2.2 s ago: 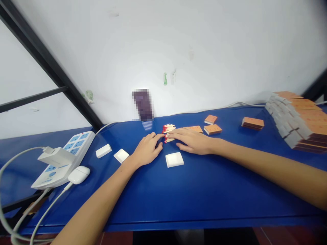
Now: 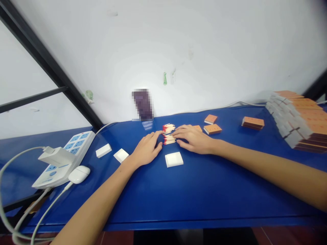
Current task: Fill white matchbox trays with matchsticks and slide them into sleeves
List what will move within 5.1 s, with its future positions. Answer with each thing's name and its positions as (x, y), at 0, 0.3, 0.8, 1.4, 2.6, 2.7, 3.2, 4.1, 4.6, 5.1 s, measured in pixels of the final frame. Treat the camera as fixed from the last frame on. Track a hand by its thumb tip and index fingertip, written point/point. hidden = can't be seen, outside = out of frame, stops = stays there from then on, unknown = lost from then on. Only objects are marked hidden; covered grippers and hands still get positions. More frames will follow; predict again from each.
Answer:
right hand: (177, 141)/(171, 140) (178, 141)/(171, 138) (178, 139)/(174, 138) (177, 140)/(171, 136) stops

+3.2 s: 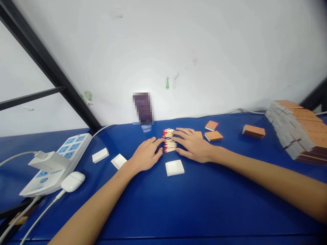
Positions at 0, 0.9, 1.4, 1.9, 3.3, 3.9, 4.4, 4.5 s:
left hand: (163, 148)/(165, 140) (162, 146)/(164, 137) (162, 146)/(164, 138) (163, 146)/(165, 138) (163, 147)/(165, 140) (162, 146)/(167, 139) (163, 150)/(158, 156) (165, 154)/(156, 159)
right hand: (176, 149)/(169, 138) (176, 149)/(170, 140) (176, 150)/(170, 139) (176, 150)/(170, 139) (175, 151)/(170, 138) (179, 151)/(173, 150) (181, 153)/(171, 153) (181, 153)/(171, 152)

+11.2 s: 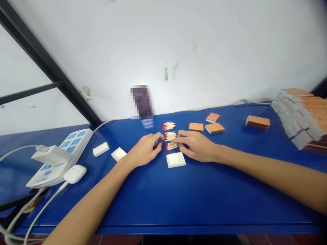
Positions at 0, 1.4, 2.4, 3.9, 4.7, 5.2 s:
small bunch of red-tipped matchsticks: (172, 146) (171, 145) (171, 145) (171, 144) (170, 144) (173, 157)
left hand: (162, 144)/(164, 142) (168, 148)/(167, 146) (168, 145)/(165, 147) (169, 147)/(166, 147) (170, 147)/(165, 148) (176, 163)/(169, 163)
right hand: (180, 145)/(172, 145) (175, 146)/(172, 145) (174, 144)/(173, 145) (176, 145)/(177, 147) (172, 145)/(175, 147) (178, 161)/(185, 163)

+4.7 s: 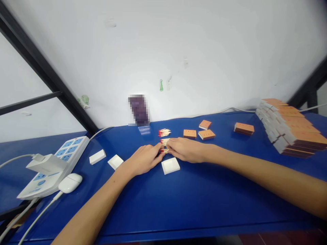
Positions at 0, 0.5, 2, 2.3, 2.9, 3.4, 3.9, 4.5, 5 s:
small bunch of red-tipped matchsticks: (166, 150) (168, 163) stops
left hand: (166, 154)/(161, 155) (172, 169)/(164, 169) (169, 171)/(166, 167) (170, 170)/(164, 167) (169, 170)/(167, 165) (169, 171)/(166, 165) (168, 170)/(160, 163) (167, 170)/(164, 166) (167, 171)/(165, 168)
right hand: (168, 152)/(170, 154) (172, 166)/(180, 169) (179, 163)/(179, 166) (180, 162)/(179, 165) (178, 163)/(179, 167) (177, 150)/(175, 152) (178, 151)/(181, 154) (176, 157)/(176, 158) (175, 166)/(173, 166)

